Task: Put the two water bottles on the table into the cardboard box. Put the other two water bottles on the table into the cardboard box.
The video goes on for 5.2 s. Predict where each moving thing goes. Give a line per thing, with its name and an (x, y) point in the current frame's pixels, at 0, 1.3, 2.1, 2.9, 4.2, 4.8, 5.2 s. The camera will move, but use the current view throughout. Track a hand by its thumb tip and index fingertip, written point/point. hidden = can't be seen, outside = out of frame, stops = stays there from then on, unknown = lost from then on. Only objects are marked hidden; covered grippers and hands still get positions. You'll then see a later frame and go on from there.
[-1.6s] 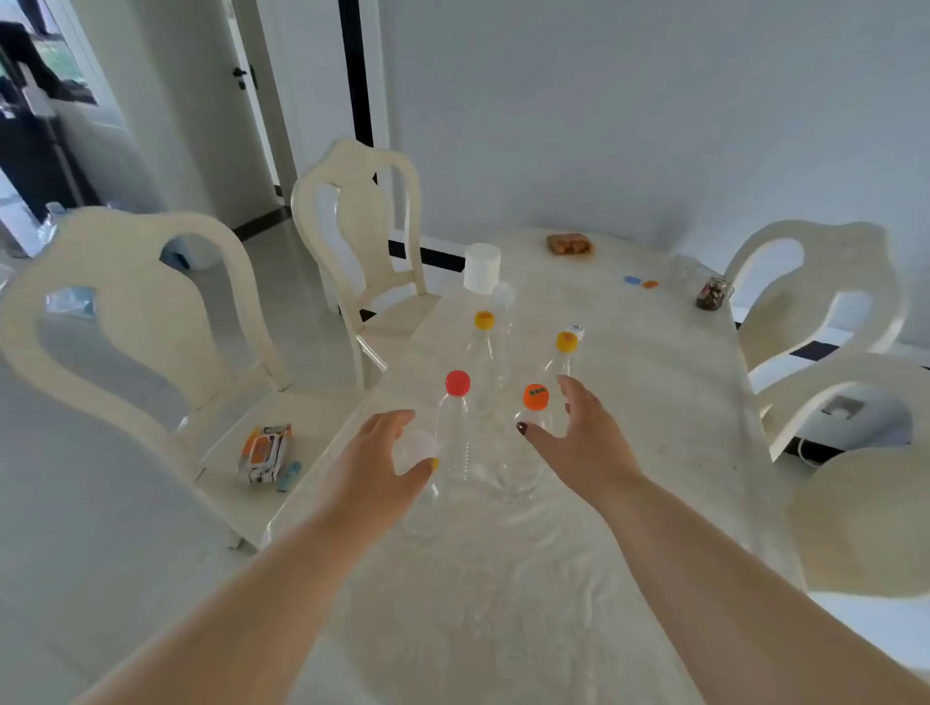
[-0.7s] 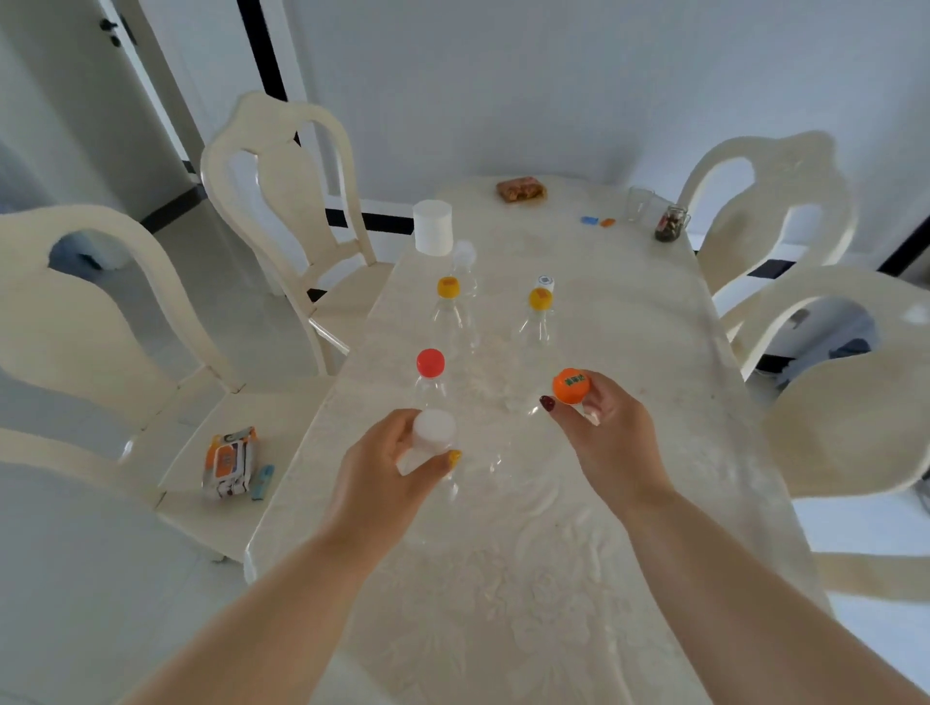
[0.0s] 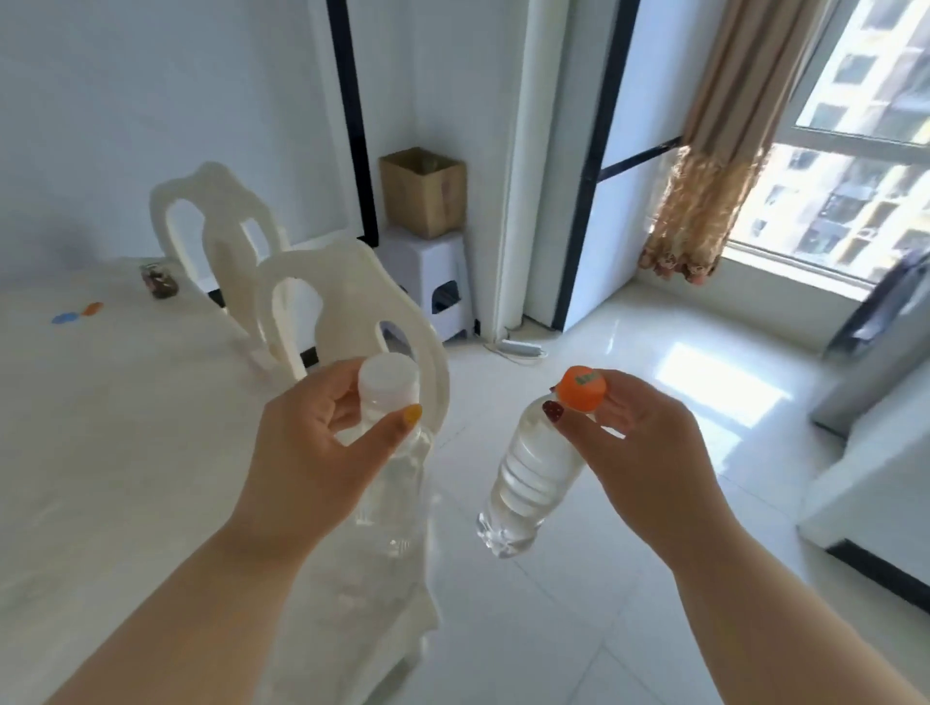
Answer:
white-capped square water bottle: (389, 465) (551, 154) (446, 99) (404, 167) (407, 103) hidden hidden
orange-capped water bottle: (536, 465) (591, 150) (468, 94) (419, 165) (417, 100) hidden hidden
left hand: (416, 412)/(406, 371) (553, 140)/(545, 129) (447, 89)/(440, 82) (405, 160)/(400, 158) (400, 102)/(384, 77) (446, 88)/(424, 65) (492, 116)/(468, 89)
right hand: (554, 414)/(556, 401) (589, 130)/(592, 126) (463, 81)/(465, 79) (416, 158)/(416, 157) (418, 96)/(415, 81) (462, 76)/(447, 62) (482, 95)/(463, 74)

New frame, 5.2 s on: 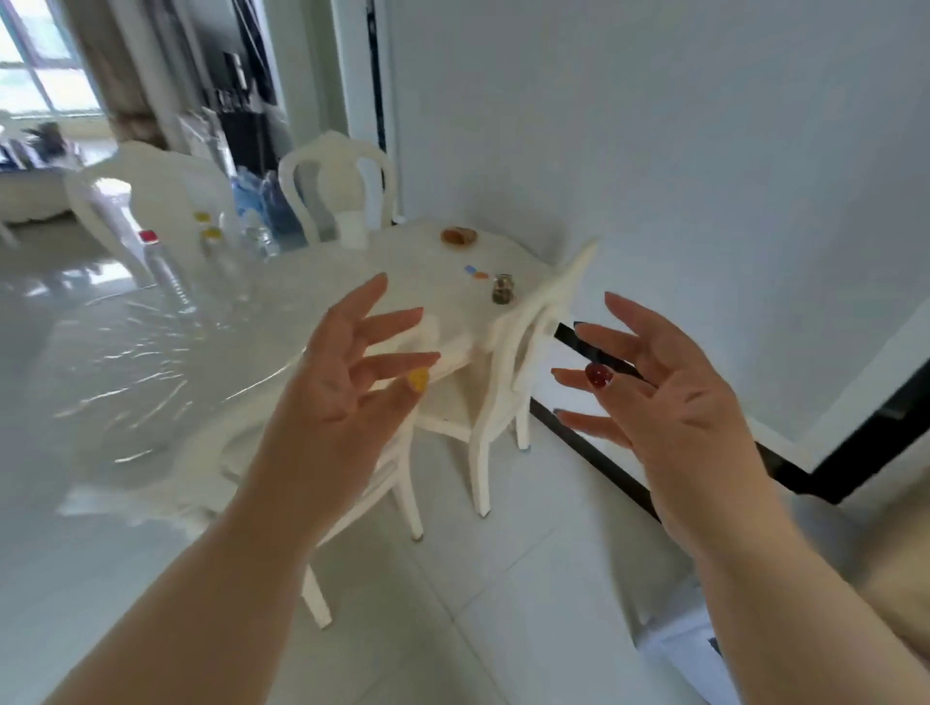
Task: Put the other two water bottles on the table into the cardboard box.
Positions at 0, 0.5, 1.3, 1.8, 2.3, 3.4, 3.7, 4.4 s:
red-capped ribbed water bottle: (167, 272) (167, 272) (167, 272) (167, 272) (167, 272) (164, 267) (137, 238) outside
yellow-capped water bottle: (225, 266) (225, 266) (225, 266) (225, 266) (225, 266) (194, 260) (137, 233) outside
left hand: (417, 382)/(393, 285) outside outside outside (42, 198)/(51, 171) (155, 246)/(164, 240) (118, 206)/(136, 209) outside
right hand: (601, 372)/(613, 297) outside outside outside (83, 187)/(90, 168) (188, 233)/(185, 231) (118, 196)/(132, 205) outside

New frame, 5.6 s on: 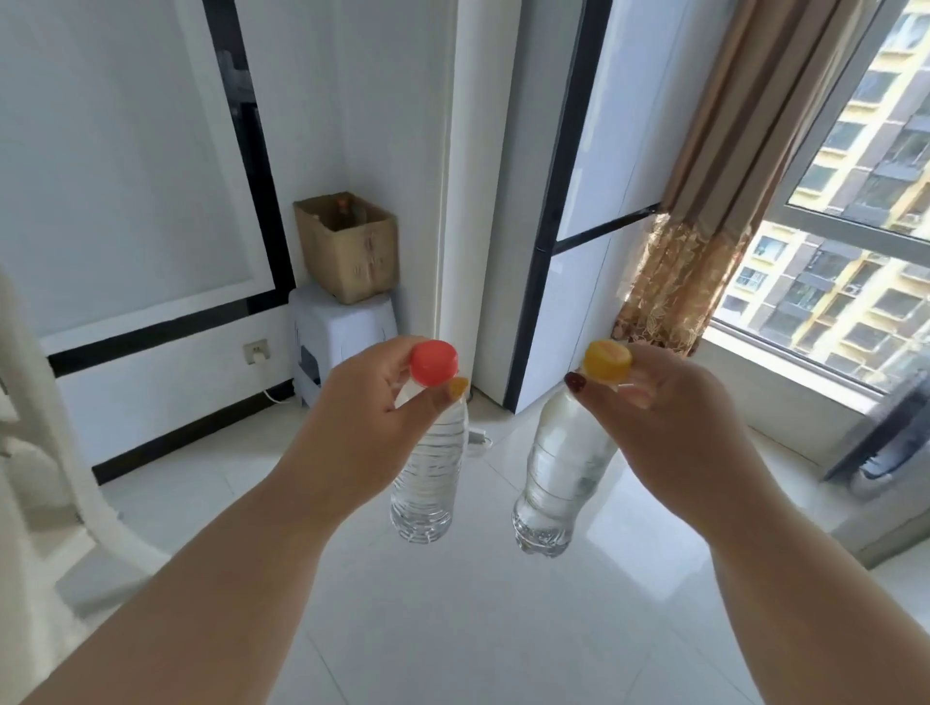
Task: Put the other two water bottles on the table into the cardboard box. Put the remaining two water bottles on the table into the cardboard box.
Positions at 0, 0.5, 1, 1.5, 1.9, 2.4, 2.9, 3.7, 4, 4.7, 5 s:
red-capped ribbed water bottle: (429, 451) (429, 224) (365, 139) (330, 147) (333, 204) (333, 232) (333, 235) (323, 171) hidden hidden hidden
yellow-capped water bottle: (567, 454) (496, 217) (408, 142) (358, 149) (355, 205) (354, 226) (357, 235) (341, 165) hidden hidden hidden
left hand: (464, 378)/(458, 371) (438, 179)/(429, 183) (368, 112)/(364, 108) (334, 127)/(329, 130) (338, 192)/(335, 190) (331, 225)/(330, 224) (325, 228)/(327, 226) (292, 163)/(273, 147) (261, 116)/(231, 97) (347, 209)/(304, 183) (502, 318)/(485, 331)
right hand: (574, 378)/(575, 372) (490, 177)/(492, 179) (402, 107)/(407, 113) (352, 126)/(357, 133) (353, 193)/(354, 193) (355, 216)/(354, 215) (356, 221)/(356, 220) (323, 146)/(324, 130) (304, 107)/(294, 93) (328, 164)/(272, 146) (397, 249)/(323, 234)

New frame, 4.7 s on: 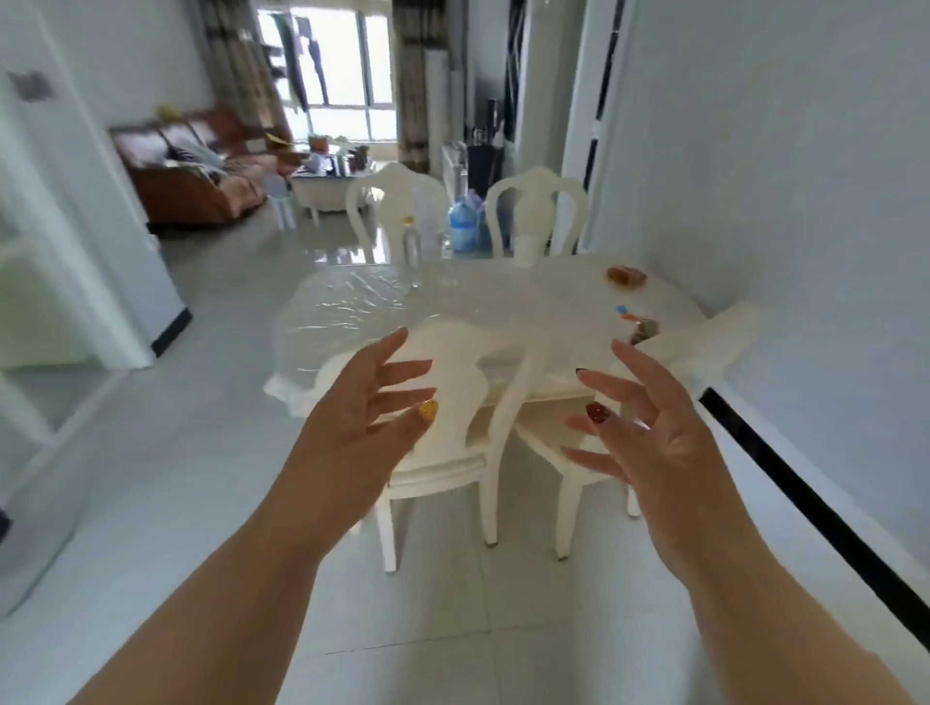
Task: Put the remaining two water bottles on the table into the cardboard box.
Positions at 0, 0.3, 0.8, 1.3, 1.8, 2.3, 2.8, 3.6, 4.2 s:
yellow-capped water bottle: (411, 250) (411, 250) (411, 250) (411, 250) (411, 250) (411, 250) (411, 250) (412, 250) (387, 216)
water bottle with blue-and-white cap: hidden hidden hidden hidden hidden (439, 267) (439, 267) (442, 266) (375, 215)
left hand: (429, 407)/(411, 329) (53, 406)/(43, 337) outside (4, 210)/(2, 192) (117, 181)/(117, 164) (285, 181)/(289, 162) (361, 190)/(375, 178) (413, 231)/(417, 228) (383, 192)/(390, 196)
right hand: (592, 414)/(612, 342) (236, 378)/(271, 311) (4, 276)/(60, 243) (79, 202)/(101, 182) (150, 173)/(173, 164) (294, 183)/(311, 171) (366, 211)/(381, 204) (450, 257)/(456, 262) (380, 202)/(388, 212)

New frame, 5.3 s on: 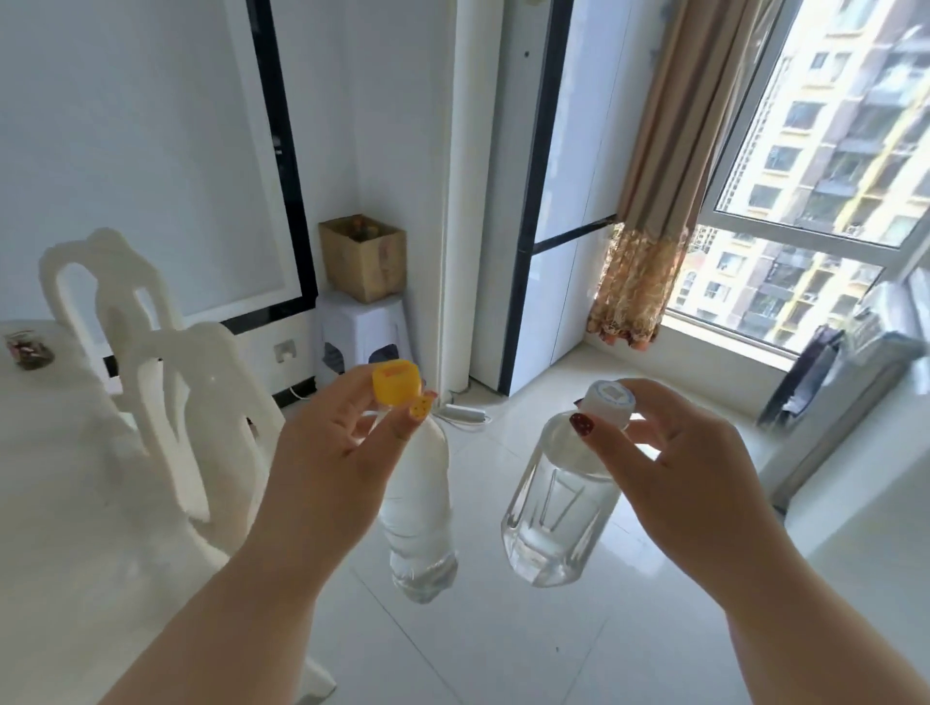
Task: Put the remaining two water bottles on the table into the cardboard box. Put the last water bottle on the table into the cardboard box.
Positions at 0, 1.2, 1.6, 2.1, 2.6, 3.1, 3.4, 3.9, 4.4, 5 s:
yellow-capped water bottle: (416, 491) (414, 189) (386, 167) (359, 183) (362, 239) (364, 242) (365, 241) (363, 236) (363, 236) hidden
water bottle with blue-and-white cap: (564, 491) (449, 180) (415, 160) (377, 191) (381, 249) (384, 263) (384, 265) (382, 254) (369, 186) hidden
left hand: (431, 393)/(431, 394) (414, 165)/(410, 168) (385, 149)/(381, 150) (363, 175)/(361, 176) (365, 237)/(362, 236) (364, 244)/(363, 241) (368, 243)/(365, 243) (357, 230)/(350, 225) (325, 175)/(321, 167) (332, 164)/(322, 152)
right hand: (583, 420)/(582, 408) (452, 158)/(448, 162) (412, 148)/(412, 146) (373, 182)/(375, 183) (377, 236)/(380, 238) (387, 247)/(385, 252) (384, 250)/(381, 252) (376, 241)/(375, 240) (356, 165)/(353, 157) (359, 156)/(345, 143)

